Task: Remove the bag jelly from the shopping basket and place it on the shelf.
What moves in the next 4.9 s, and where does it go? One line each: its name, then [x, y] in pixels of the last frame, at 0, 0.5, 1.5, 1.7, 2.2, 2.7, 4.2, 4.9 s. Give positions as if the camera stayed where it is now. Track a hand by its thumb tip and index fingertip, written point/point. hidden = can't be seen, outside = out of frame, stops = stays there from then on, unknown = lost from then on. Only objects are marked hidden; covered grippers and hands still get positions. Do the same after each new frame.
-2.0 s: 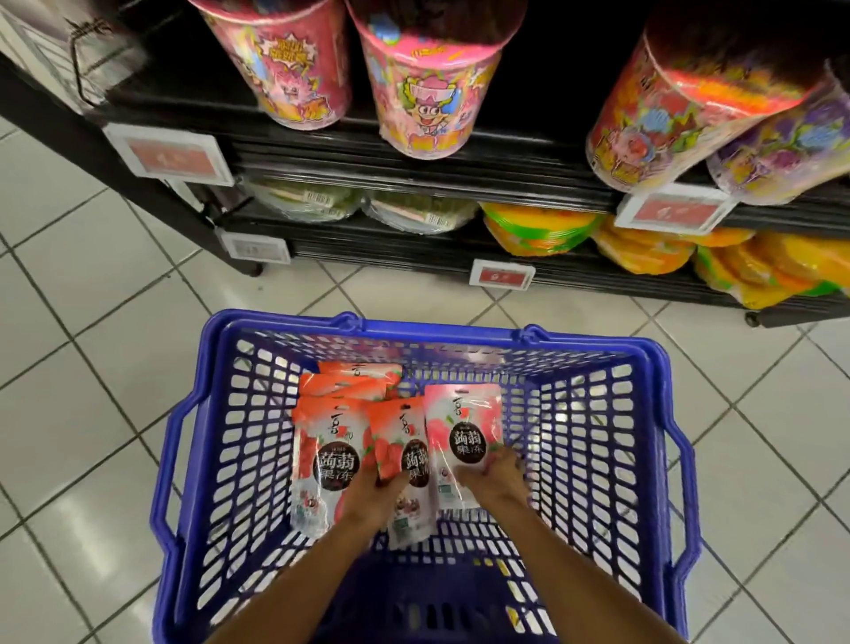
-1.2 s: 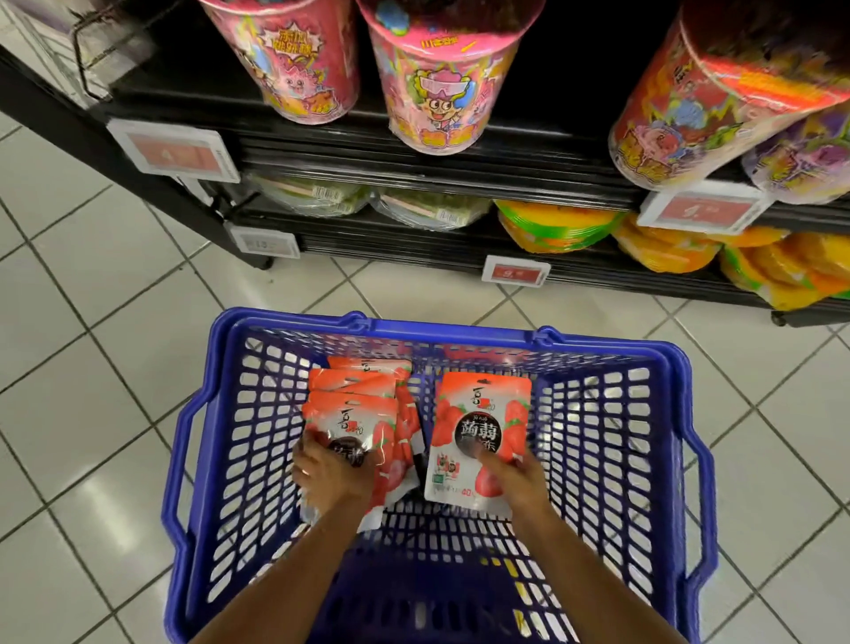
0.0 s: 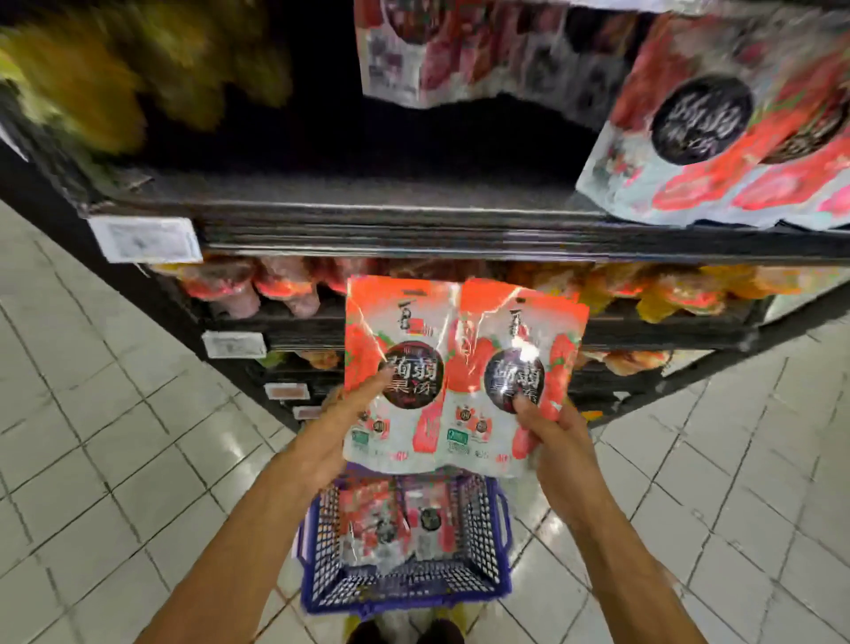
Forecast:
red strawberry jelly pouch: [513, 378] [636, 315] [595, 158] [590, 141] [583, 149] [577, 150] [605, 153] [605, 153]
red strawberry jelly pouch: [402, 374] [403, 303] [422, 261] [417, 259] [440, 257] [449, 259] [477, 153] [483, 154]
left hand: [394, 375]/[399, 364] [405, 376]/[388, 319] [425, 317]/[405, 298] [422, 312]/[403, 292] [454, 307]/[427, 286] [464, 308]/[437, 288] [485, 249]/[476, 182] [499, 249]/[507, 188]
right hand: [509, 403]/[520, 414] [613, 364]/[618, 354] [605, 176]/[604, 182] [608, 144]/[613, 156] [603, 215]/[606, 190] [614, 204]/[616, 198] [508, 177]/[515, 148] [538, 198]/[540, 193]

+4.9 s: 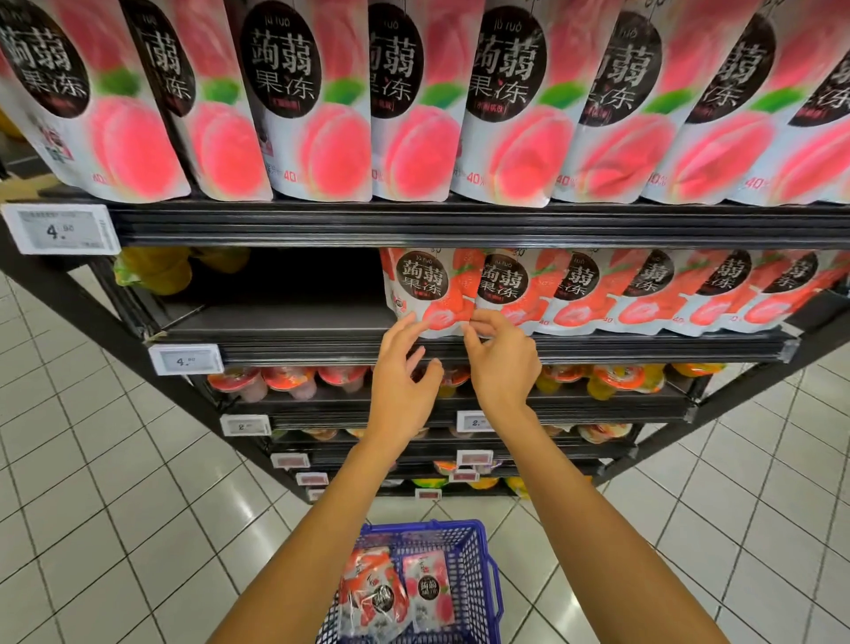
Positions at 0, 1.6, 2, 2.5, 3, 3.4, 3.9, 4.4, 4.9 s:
red strawberry jelly pouch: [380, 598] [380, 598] [388, 605] [424, 574] [431, 490] [436, 423] [396, 351] [364, 293] [374, 297]
red strawberry jelly pouch: hidden [354, 568] [357, 581] [373, 585] [354, 488] [330, 433] [260, 392] [254, 360] [258, 360]
left hand: [436, 361]/[437, 321] [350, 609]/[349, 606] [361, 610]/[350, 609] [375, 607]/[364, 591] [351, 522]/[347, 500] [329, 471]/[317, 446] [247, 429]/[251, 403] [237, 391]/[239, 365] [245, 393]/[246, 368]
right hand: [468, 321]/[471, 315] [404, 595]/[404, 594] [385, 613]/[403, 599] [420, 582]/[427, 592] [428, 524]/[434, 529] [434, 465]/[448, 454] [398, 387]/[400, 378] [357, 308]/[363, 301] [389, 337]/[387, 330]

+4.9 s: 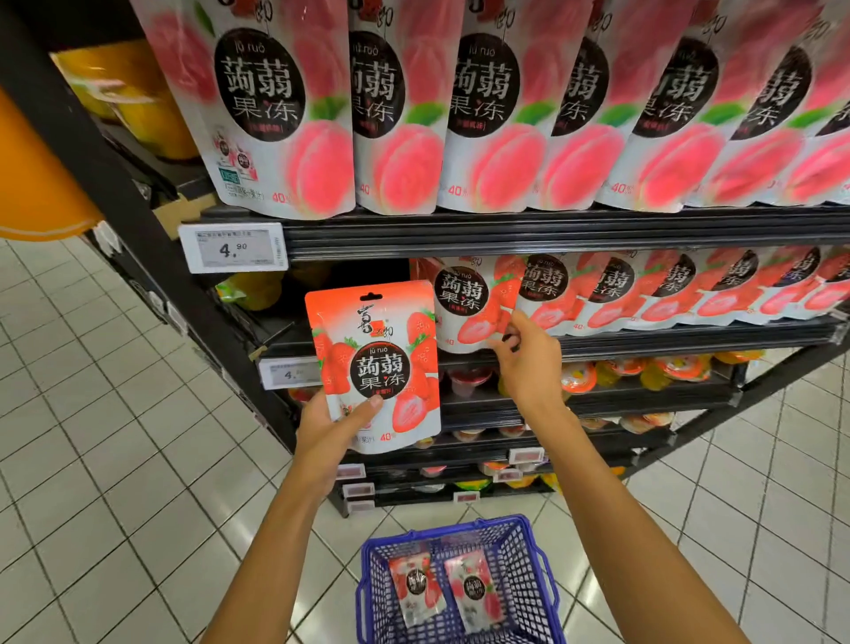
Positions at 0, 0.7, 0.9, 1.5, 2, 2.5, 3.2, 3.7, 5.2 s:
red strawberry jelly pouch: [467, 303] [481, 295] [482, 295] [488, 291] stops
red strawberry jelly pouch: [376, 368] [387, 367] [397, 360] [424, 344] [407, 302] [408, 301] [407, 299] [415, 291] [415, 291]
left hand: [377, 400]/[369, 376] [392, 400]/[381, 378] [403, 392]/[389, 370] [421, 372]/[409, 349] [409, 349]/[388, 309] [413, 361]/[405, 329] [408, 353]/[398, 321] [412, 353]/[404, 320] [426, 592]/[410, 603]
right hand: [491, 339]/[493, 333] [515, 324]/[518, 322] [512, 324]/[514, 323] [443, 377]/[442, 354] [420, 315]/[422, 310] [457, 344]/[450, 329] [451, 336]/[455, 325] [457, 338]/[464, 338] [484, 593]/[489, 593]

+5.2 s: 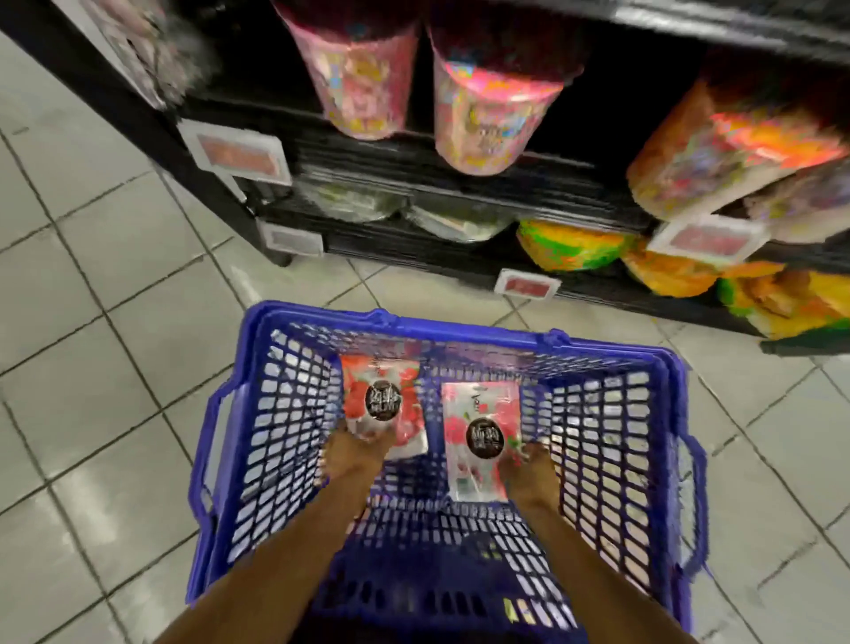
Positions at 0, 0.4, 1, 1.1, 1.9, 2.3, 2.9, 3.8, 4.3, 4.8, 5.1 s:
left hand: [393, 430]/[361, 435] [376, 426]/[362, 429] [396, 426]/[332, 420] [402, 426]/[338, 423] unknown
right hand: [505, 462]/[513, 462] [457, 458]/[492, 469] [460, 440]/[481, 454] [461, 439]/[486, 449] unknown

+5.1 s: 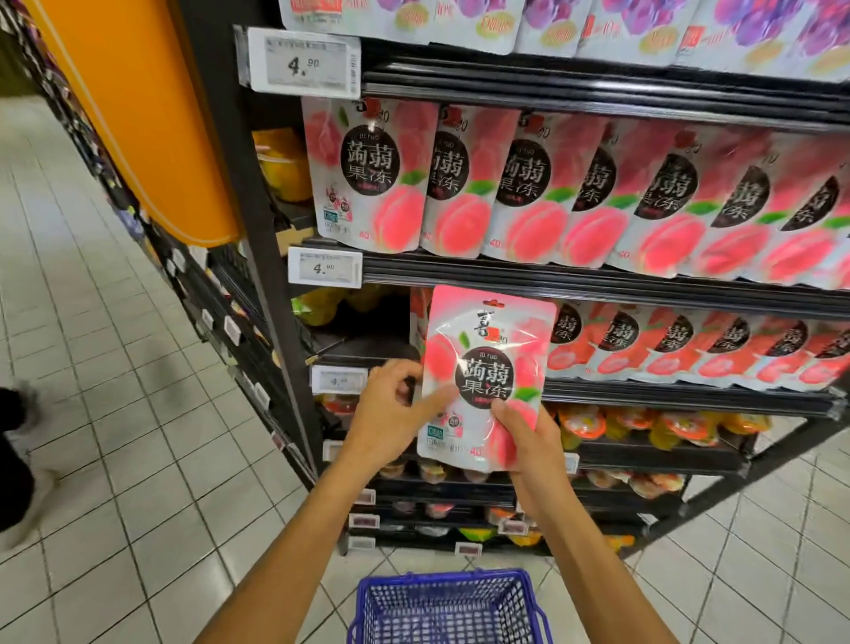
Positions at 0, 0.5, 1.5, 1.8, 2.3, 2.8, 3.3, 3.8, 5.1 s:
red strawberry jelly pouch: [418, 319] [469, 362] [418, 328] [419, 330] [413, 325] [410, 327] stops
pink peach jelly pouch: [485, 377] [356, 384] [324, 384] [322, 383] [338, 375] [371, 333] [342, 234] [326, 243] [376, 196]
left hand: [455, 386]/[443, 375] [332, 402]/[333, 382] [299, 402]/[307, 381] [299, 402]/[305, 382] [317, 392]/[322, 370] [344, 346]/[349, 325] [316, 248]/[320, 244] [293, 257]/[297, 248] [354, 241]/[336, 199]
right hand: [491, 400]/[488, 395] [479, 396]/[523, 338] [415, 342]/[426, 322] [421, 351]/[437, 336] [431, 351]/[434, 343] [440, 310]/[417, 322] [457, 208]/[444, 210] [429, 197]/[418, 202] [391, 216]/[397, 225]

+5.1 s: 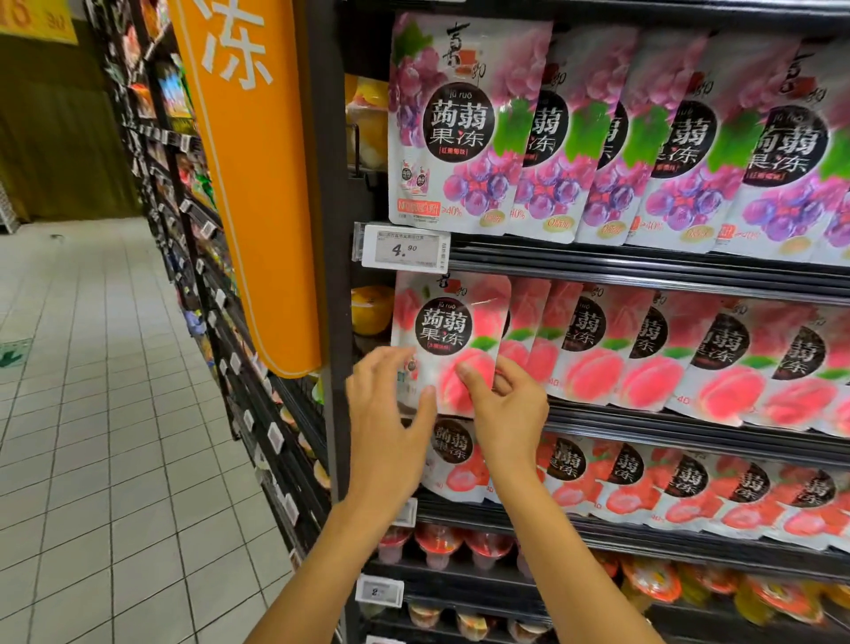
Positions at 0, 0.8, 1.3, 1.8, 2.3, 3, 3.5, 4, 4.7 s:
pink peach jelly pouch: [448, 341] [442, 328] stops
left hand: [430, 385]/[417, 347] [449, 397]/[434, 348] [481, 408]/[488, 350] [494, 419]/[499, 361] [589, 446]/[603, 388] [644, 452]/[658, 392] [699, 444]/[724, 388] [743, 452]/[761, 396] [803, 457]/[831, 404]
right hand: [461, 360]/[465, 367] [469, 366]/[477, 362] [554, 365]/[547, 368] [591, 371]/[587, 371] [642, 374]/[631, 378] [717, 387]/[702, 385] [765, 395]/[760, 398] [819, 405]/[814, 406] outside

